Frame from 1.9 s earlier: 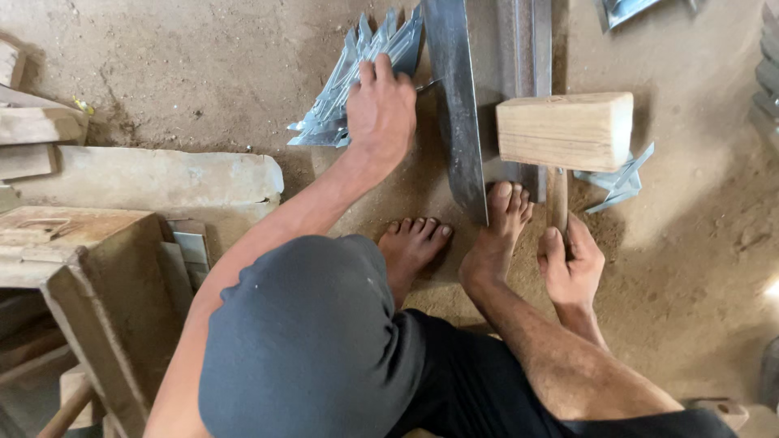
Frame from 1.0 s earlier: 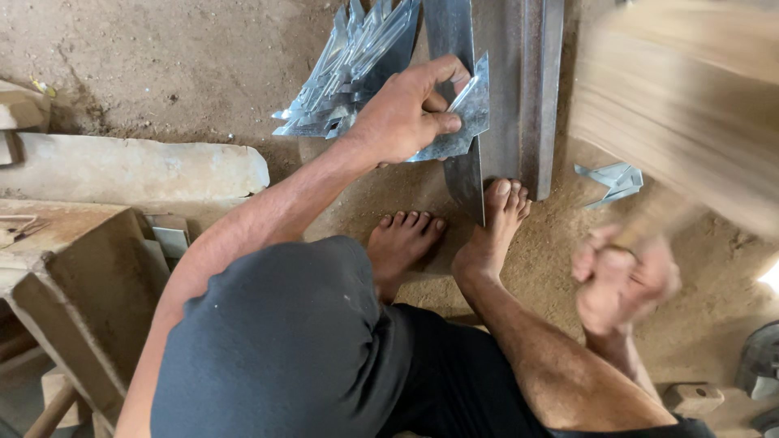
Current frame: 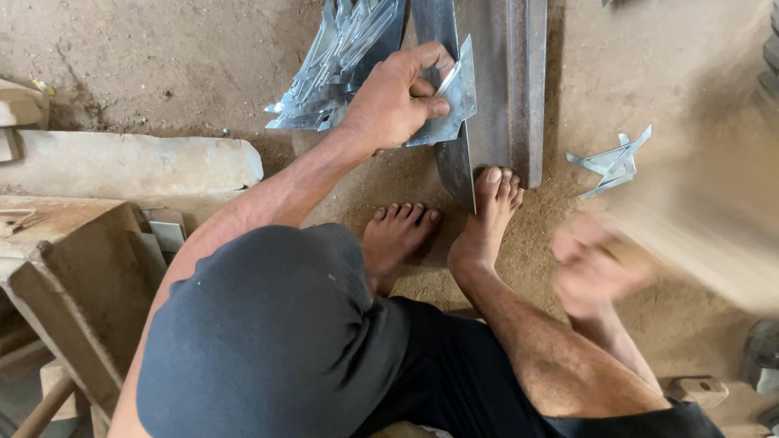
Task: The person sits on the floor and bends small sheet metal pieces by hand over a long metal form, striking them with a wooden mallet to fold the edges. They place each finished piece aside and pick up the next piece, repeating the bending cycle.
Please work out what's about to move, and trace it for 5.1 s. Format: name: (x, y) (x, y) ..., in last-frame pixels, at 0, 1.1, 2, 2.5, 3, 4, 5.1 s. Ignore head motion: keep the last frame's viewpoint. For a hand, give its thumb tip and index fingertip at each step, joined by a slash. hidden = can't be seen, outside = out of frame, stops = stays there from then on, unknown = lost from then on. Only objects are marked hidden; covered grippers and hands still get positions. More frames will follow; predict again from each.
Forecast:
large wooden mallet: (712, 219) (744, 221) (684, 118) (682, 69) (618, 80) (592, 116) (614, 115)
triangular sheet metal piece: (452, 102) (456, 87) (554, 80) (509, 56) (506, 54) (452, 94) (444, 70)
left hand: (447, 107)/(449, 79) (450, 103)/(437, 85) (517, 69)/(517, 61) (508, 36)/(485, 36) (508, 42)/(497, 28) (457, 106)/(443, 111) (422, 59)/(422, 69)
right hand: (591, 243)/(584, 242) (479, 186)/(480, 177) (602, 224)/(592, 226) (602, 209)/(610, 176) (576, 208)/(580, 191) (555, 177)/(588, 151) (564, 211)/(570, 225)

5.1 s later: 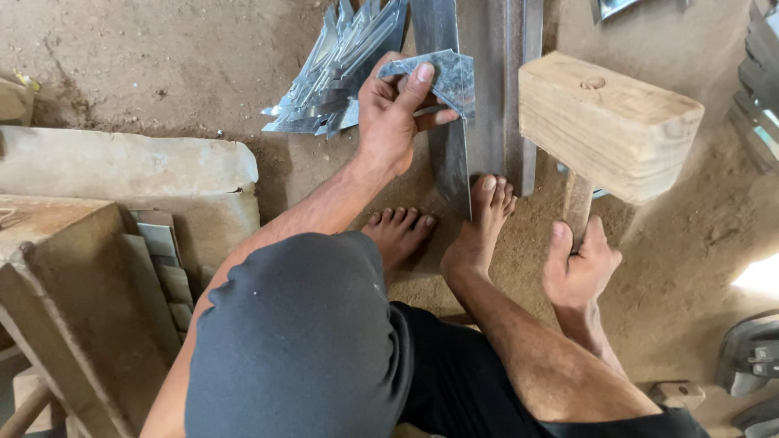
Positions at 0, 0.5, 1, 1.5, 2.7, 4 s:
large wooden mallet: (605, 128) (759, 289) (618, 134) (657, 73) (672, 77) (616, 126)
triangular sheet metal piece: (444, 79) (444, 79) (444, 80) (443, 79) (450, 77) (530, 93)
left hand: (424, 67)/(423, 77) (425, 69)/(424, 79) (425, 70)/(427, 76) (425, 69)/(428, 72) (453, 85)/(423, 53) (485, 131)/(497, 103)
right hand: (557, 219)/(562, 233) (614, 262)/(585, 240) (555, 210)/(543, 228) (567, 194)/(540, 217) (575, 185)/(532, 206) (579, 217)/(583, 196)

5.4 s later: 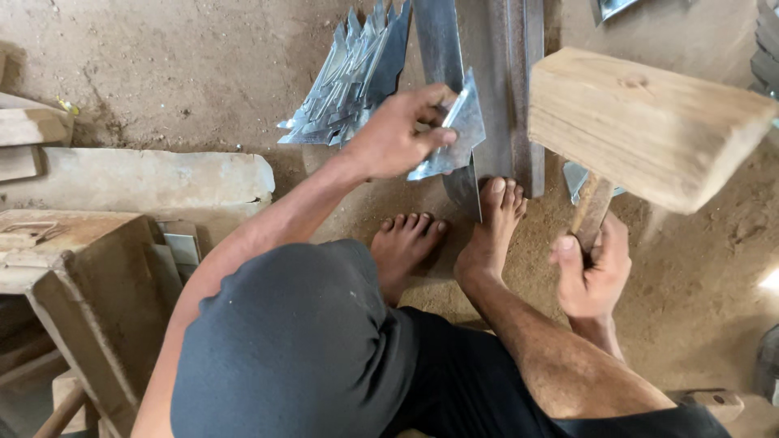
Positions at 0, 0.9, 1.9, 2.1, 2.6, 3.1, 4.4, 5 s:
large wooden mallet: (645, 128) (622, 105) (696, 223) (676, 118) (722, 274) (586, 89) (656, 133) (597, 125)
triangular sheet metal piece: (458, 134) (458, 136) (461, 130) (461, 128) (464, 120) (459, 128) (515, 96) (551, 174)
left hand: (451, 135)/(456, 106) (453, 136)/(460, 113) (450, 134)/(448, 118) (451, 135)/(444, 120) (456, 135)/(441, 119) (465, 137)/(446, 132) (507, 75)/(502, 62) (520, 193)/(524, 186)
right hand: (569, 242)/(585, 221) (569, 215)/(564, 223) (600, 239)/(577, 244) (605, 226)/(581, 239) (490, 195)/(497, 181) (545, 199)/(532, 221) (591, 231)/(608, 205) (558, 224)/(591, 196)

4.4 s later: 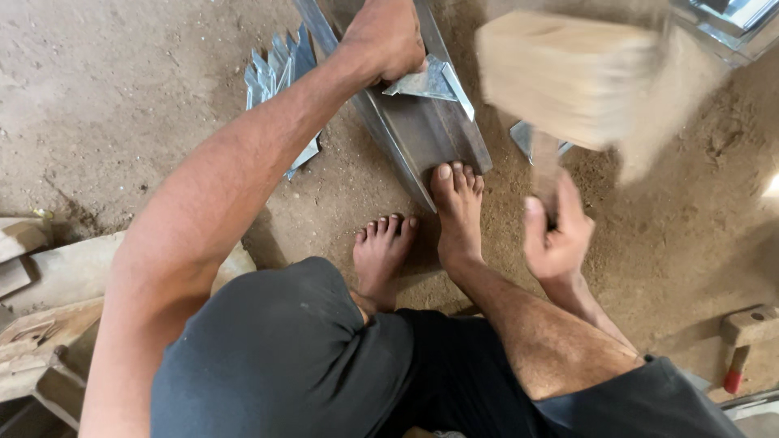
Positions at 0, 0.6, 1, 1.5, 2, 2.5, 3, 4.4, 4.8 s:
large wooden mallet: (566, 83) (509, 91) (509, 91) (509, 91) (509, 91) (520, 89) (537, 117) (521, 41) (552, 32)
triangular sheet metal piece: (435, 83) (466, 156) (440, 137) (448, 135) (435, 148) (363, 116) stops
left hand: (420, 66)/(411, 55) (445, 182)/(444, 175) (413, 172)/(408, 171) (387, 161)/(380, 162) (417, 175)/(415, 155) (350, 122)/(355, 116) (349, 116)/(352, 121) (351, 114)/(358, 114) (352, 112)/(361, 112)
right hand: (538, 195)/(545, 165) (501, 198)/(517, 165) (438, 186)/(433, 178) (470, 162)/(482, 149) (470, 186)/(467, 180) (540, 174)/(554, 166) (517, 211)/(525, 213) (512, 178)/(500, 186) (518, 174)/(516, 183)

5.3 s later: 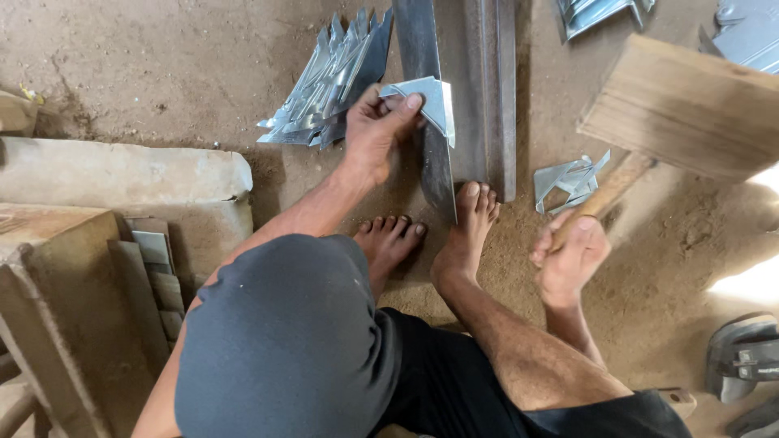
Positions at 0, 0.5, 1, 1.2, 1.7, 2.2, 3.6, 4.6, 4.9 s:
large wooden mallet: (684, 112) (514, 93) (721, 142) (600, 81) (645, 103) (609, 131) (618, 277) hidden hidden
triangular sheet metal piece: (430, 103) (425, 98) (433, 100) (430, 97) (514, 88) (504, 108) hidden hidden hidden
left hand: (414, 99)/(405, 99) (435, 110)/(407, 82) (437, 106)/(409, 80) (435, 107)/(410, 78) (488, 133)/(497, 116) (469, 146)/(483, 118) (500, 179)/(517, 157) outside outside
right hand: (585, 218)/(555, 225) (543, 204)/(528, 222) (599, 206)/(555, 210) (539, 195)/(517, 217) (578, 217)/(570, 202) (565, 225)/(556, 218) (580, 331)/(598, 336) (468, 207)/(483, 179) (509, 196)/(535, 160)

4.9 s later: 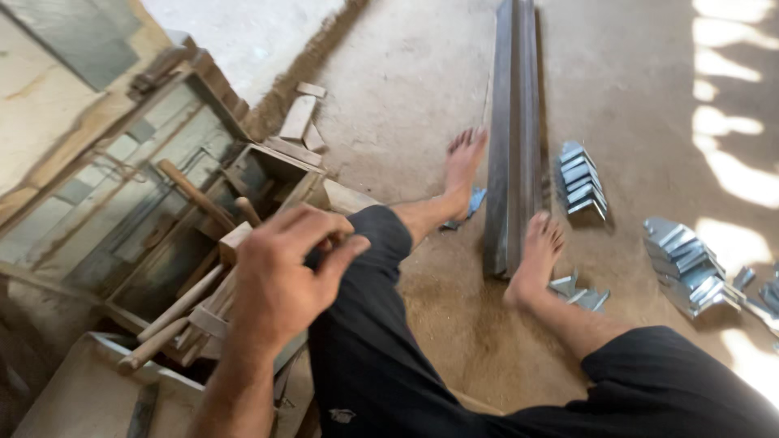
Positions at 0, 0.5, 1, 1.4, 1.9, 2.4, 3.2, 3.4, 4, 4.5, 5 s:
large wooden mallet: hidden hidden hidden (635, 385) (635, 385) (635, 385) (635, 385) (635, 385) (666, 350) (646, 337) (715, 279)
small mallet with red-tipped handle: outside outside outside outside outside (541, 360) (565, 366) stops
left hand: (364, 244)/(344, 233) (388, 360)/(363, 353) (543, 154)/(522, 127) (511, 273)/(484, 249) (509, 257)/(496, 261) (471, 265)/(453, 256) (501, 253)/(501, 245) (425, 208)/(429, 199) (408, 188)/(408, 181) (446, 195)/(447, 187) (467, 219)/(463, 208)
right hand: (539, 225)/(549, 200) outside (675, 377)/(728, 379) outside outside (477, 283)/(468, 289) (480, 326)/(506, 307) outside (741, 373)/(755, 362) (683, 340)/(688, 341) (682, 331)/(682, 329)

